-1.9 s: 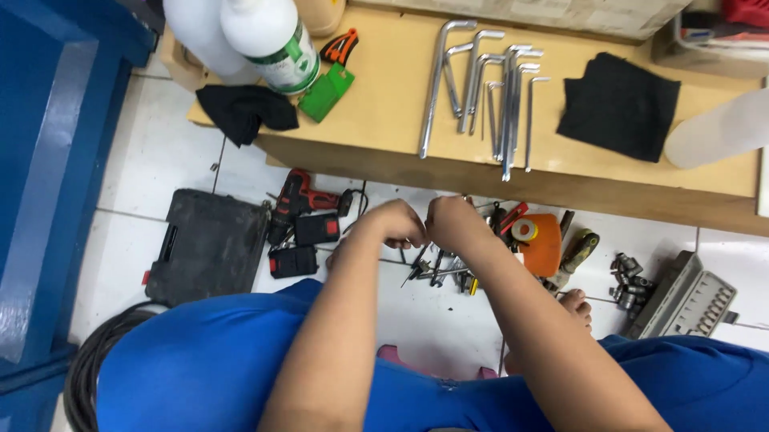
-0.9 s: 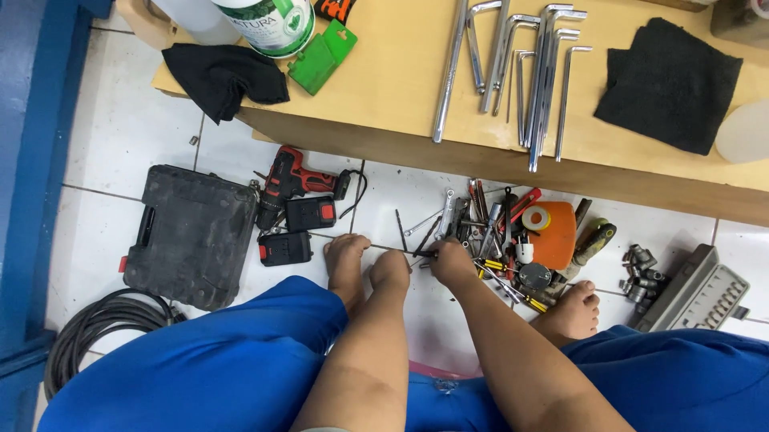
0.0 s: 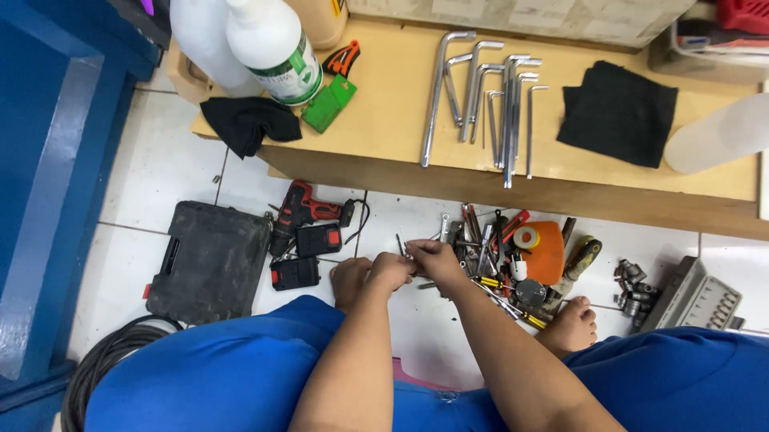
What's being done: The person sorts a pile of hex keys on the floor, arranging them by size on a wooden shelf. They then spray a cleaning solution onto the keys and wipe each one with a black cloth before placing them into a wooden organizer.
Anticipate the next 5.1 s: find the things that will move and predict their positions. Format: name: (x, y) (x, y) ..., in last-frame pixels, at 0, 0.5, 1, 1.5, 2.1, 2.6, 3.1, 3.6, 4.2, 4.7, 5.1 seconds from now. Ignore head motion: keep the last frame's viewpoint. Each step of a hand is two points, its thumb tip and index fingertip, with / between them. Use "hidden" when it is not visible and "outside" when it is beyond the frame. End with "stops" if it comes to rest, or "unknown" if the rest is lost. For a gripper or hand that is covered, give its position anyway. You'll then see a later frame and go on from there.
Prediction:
bronze drill bit: hidden hidden hidden hidden hidden hidden hidden (428, 257) (423, 238) (481, 161) (505, 128)
thin silver bit: (408, 257) (455, 175) (496, 123) (497, 119) (489, 123) stops
left hand: (411, 270)/(411, 268) (463, 209)/(456, 203) (490, 168)/(495, 147) (489, 162)/(493, 139) (472, 170)/(467, 185) (411, 268)/(409, 260) (409, 269)/(411, 260) (412, 268)/(413, 266) (421, 245)/(423, 244) (473, 217)/(467, 215) (510, 216)/(506, 195)
right hand: (409, 248)/(409, 248) (465, 187)/(464, 180) (510, 142)/(509, 138) (506, 133)/(507, 128) (487, 165)/(474, 169) (447, 255)/(444, 251) (428, 275)/(433, 269) (419, 266)/(433, 265) (426, 232)/(425, 228) (482, 182)/(486, 173) (505, 156)/(507, 152)

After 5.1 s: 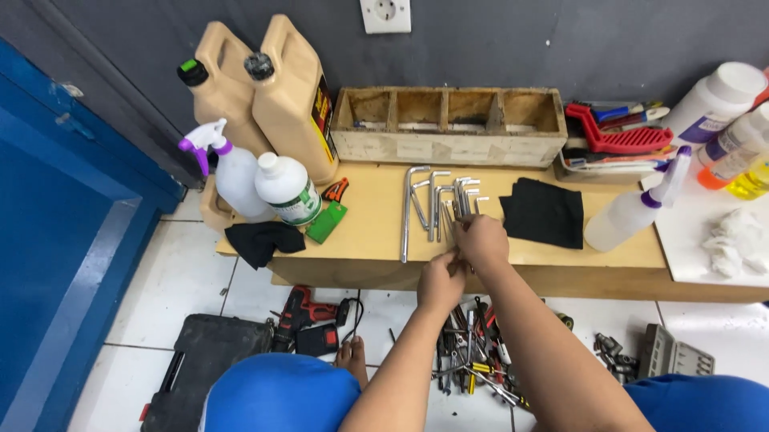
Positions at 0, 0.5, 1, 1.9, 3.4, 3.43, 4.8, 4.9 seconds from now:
thin black drill bit: (393, 337) (393, 337) (393, 337) (406, 318) (446, 212) stops
left hand: (464, 266)/(461, 253) (425, 271)/(430, 274) (397, 344)/(389, 342) (404, 321)/(404, 323) (424, 269)/(425, 267) (423, 272)/(424, 270) (424, 322)/(425, 330) (428, 318)/(427, 325)
right hand: (458, 228)/(460, 226) (458, 229)/(455, 251) (413, 323)/(410, 325) (407, 316)/(408, 317) (435, 250)/(432, 258) (434, 255)/(431, 265) (424, 332)/(427, 337) (425, 329)/(428, 332)

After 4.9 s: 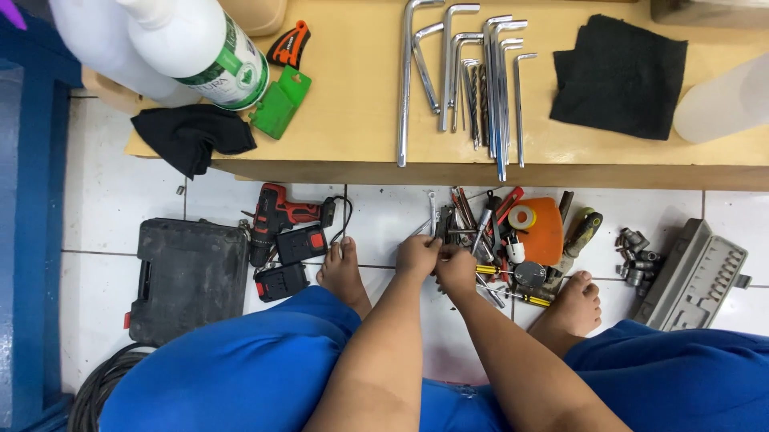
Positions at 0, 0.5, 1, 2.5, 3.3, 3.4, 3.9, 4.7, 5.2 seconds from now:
chrome Y-shaped socket wrench: hidden hidden hidden (463, 285) (454, 262) (451, 263) (477, 255) (477, 255) (490, 247)
thick black drill bit: (442, 252) (442, 209) (475, 111) (471, 101) stops
left hand: (438, 242)/(436, 248) (446, 229)/(439, 222) (482, 162)/(480, 138) (421, 255)/(418, 247) (401, 270)/(409, 251) (404, 270)/(413, 258) (391, 277)/(395, 275) (411, 255)/(412, 247) (434, 247)/(431, 237)
right hand: (433, 255)/(437, 256) (447, 245)/(450, 233) (479, 175)/(489, 165) (449, 248)/(442, 242) (459, 266)/(448, 258) (454, 264)/(449, 260) (421, 287)/(419, 269) (434, 255)/(432, 248) (474, 252)/(479, 254)

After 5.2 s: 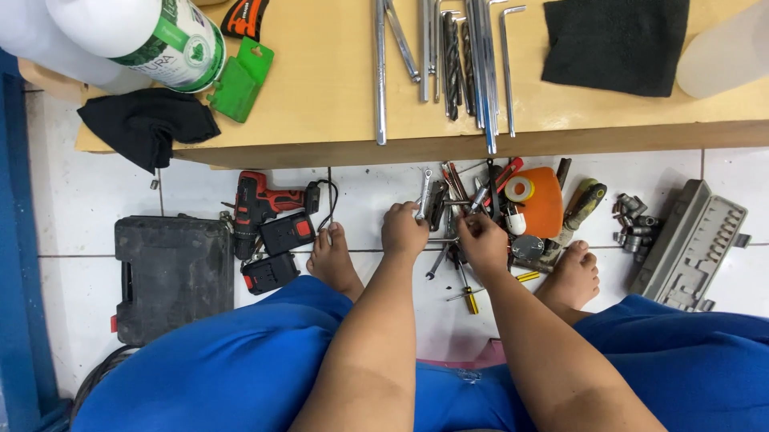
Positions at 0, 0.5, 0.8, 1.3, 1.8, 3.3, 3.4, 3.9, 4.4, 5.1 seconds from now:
chrome Y-shaped socket wrench: (471, 218) (480, 213) (477, 212) (472, 216) (466, 235) (462, 223) stops
yellow-handled screwdriver: (470, 300) (470, 300) (470, 300) (470, 300) (470, 300) (443, 261) (445, 265) (420, 228) stops
yellow-handled screwdriver: (526, 277) (526, 277) (526, 277) (526, 277) (526, 277) (493, 293) (495, 289) (507, 267) hidden hidden
left hand: (420, 221)/(416, 211) (441, 224)/(425, 208) (428, 218)/(419, 207) (417, 220)/(414, 211) (458, 240)/(444, 242) (436, 292)/(432, 295) (433, 290)/(423, 284) (386, 264)/(385, 260) (395, 253)/(395, 248) (420, 263)/(418, 251)
right hand: (460, 224)/(465, 226) (464, 230)/(468, 227) (443, 228)/(448, 222) (425, 241)/(430, 223) (486, 223)/(487, 240) (463, 294)/(461, 287) (464, 288)/(468, 282) (463, 259)/(466, 258) (434, 263)/(425, 245) (435, 264)/(431, 258)

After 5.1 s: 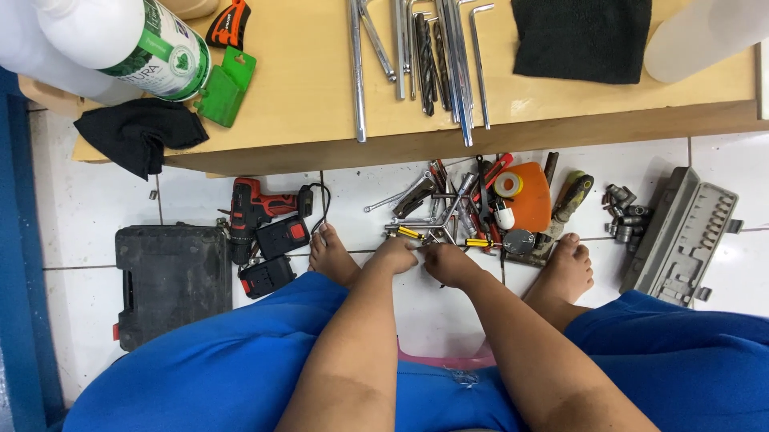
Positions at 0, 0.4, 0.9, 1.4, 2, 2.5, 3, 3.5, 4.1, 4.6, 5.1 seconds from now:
orange plastic scraper: (530, 198) (530, 198) (530, 198) (530, 198) (530, 198) (530, 198) (530, 198) (527, 184) (489, 178) (472, 194) (472, 194)
chrome Y-shaped socket wrench: (443, 224) (443, 224) (443, 224) (443, 224) (468, 195) (460, 191) (464, 202) stops
left hand: (414, 264)/(412, 253) (425, 263)/(422, 265) (447, 263)/(450, 254) (440, 254)/(443, 248) (459, 225)/(462, 197) (450, 223)/(445, 195) (460, 228)/(464, 206) (465, 259)/(456, 251) (476, 272)/(470, 247) (470, 261)/(470, 252) (470, 259)/(467, 252)
right hand: (429, 264)/(425, 259) (430, 263)/(433, 262) (484, 296)/(491, 287) (488, 262)/(493, 264) (482, 226)/(501, 199) (471, 223)/(479, 204) (501, 209)/(522, 183) (528, 202)/(555, 180) (473, 211)/(470, 201) (520, 218)/(527, 185) (491, 210)/(501, 187)

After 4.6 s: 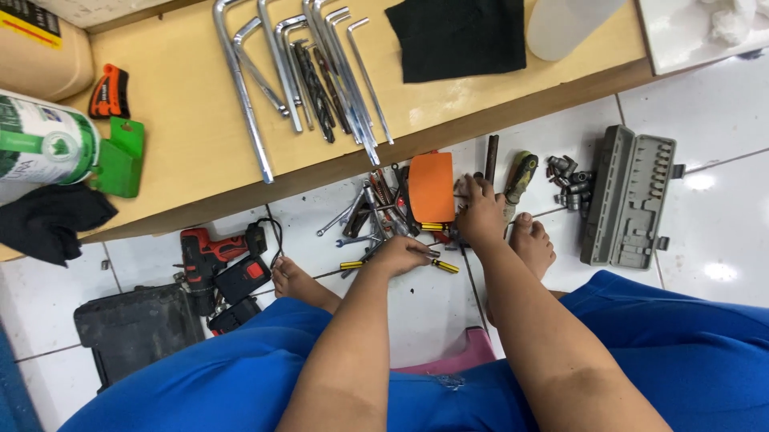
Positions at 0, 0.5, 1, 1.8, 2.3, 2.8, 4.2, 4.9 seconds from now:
putty knife with green-black handle: (518, 184) (518, 184) (518, 184) (501, 183) (466, 176) stops
long rusty metal tool: (491, 162) (491, 162) (466, 182) (456, 208) stops
left hand: (429, 264)/(428, 254) (428, 262)/(426, 254) (430, 252)/(430, 249) (429, 250)/(430, 250) (425, 250)/(425, 248) (424, 244)/(423, 242) (385, 230)/(381, 225) (296, 244)/(297, 215)
right hand: (467, 213)/(467, 178) (435, 212)/(442, 186) (466, 212)/(475, 194) (484, 207)/(516, 183) (483, 181)/(492, 160) (470, 182)/(474, 161) (403, 203)/(420, 191) (390, 200)/(379, 165)

